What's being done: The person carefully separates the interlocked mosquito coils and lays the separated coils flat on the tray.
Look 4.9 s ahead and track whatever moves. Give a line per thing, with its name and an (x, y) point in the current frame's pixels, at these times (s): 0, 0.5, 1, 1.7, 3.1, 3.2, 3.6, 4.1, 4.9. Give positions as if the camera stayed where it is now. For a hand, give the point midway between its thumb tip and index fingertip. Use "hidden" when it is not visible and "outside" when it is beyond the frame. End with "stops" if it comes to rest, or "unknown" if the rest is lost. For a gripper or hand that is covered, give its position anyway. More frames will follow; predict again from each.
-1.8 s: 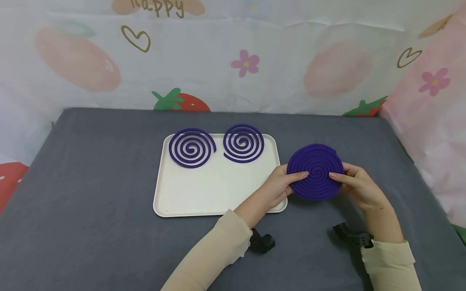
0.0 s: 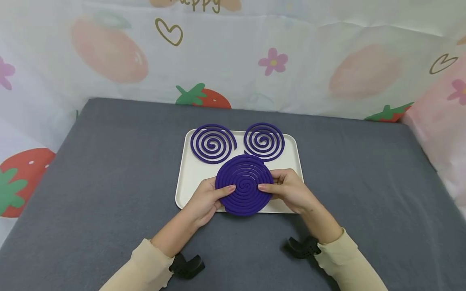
left hand: (234, 180) (230, 178) (233, 181) (231, 180) (233, 182) (232, 183) (228, 187) (228, 183) (226, 175)
right hand: (253, 182) (248, 178) (251, 174) (247, 174) stops

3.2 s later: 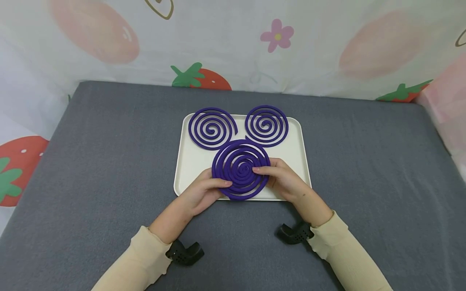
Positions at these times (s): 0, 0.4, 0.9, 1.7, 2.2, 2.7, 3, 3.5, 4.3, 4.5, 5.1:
purple spiral mosquito coil: (241, 169) (241, 168) (242, 167) (242, 166) (242, 164) (237, 157) (237, 156) (236, 156) (234, 154) stops
purple spiral mosquito coil: (242, 169) (244, 168) (244, 167) (245, 167) (245, 166) (241, 159) stops
left hand: (232, 172) (228, 177) (228, 172) (226, 163) (231, 168) (226, 163) (226, 163) (225, 162) (223, 158) stops
right hand: (248, 167) (250, 165) (250, 165) (249, 165) (251, 161) (257, 157) (257, 154) stops

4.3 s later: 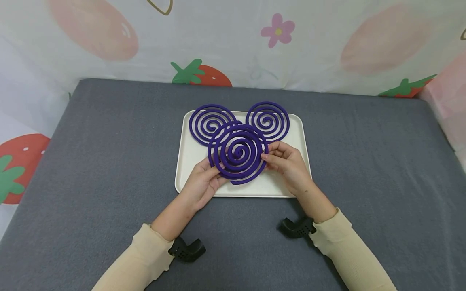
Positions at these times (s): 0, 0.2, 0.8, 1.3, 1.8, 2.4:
purple spiral mosquito coil: (235, 151) (234, 150) (233, 150) (230, 161) (218, 177) hidden
purple spiral mosquito coil: (241, 154) (239, 154) (242, 154) (253, 161) (267, 174) hidden
left hand: (223, 155) (224, 155) (221, 154) (218, 167) (201, 174) unknown
right hand: (260, 153) (259, 153) (261, 151) (271, 154) (282, 163) unknown

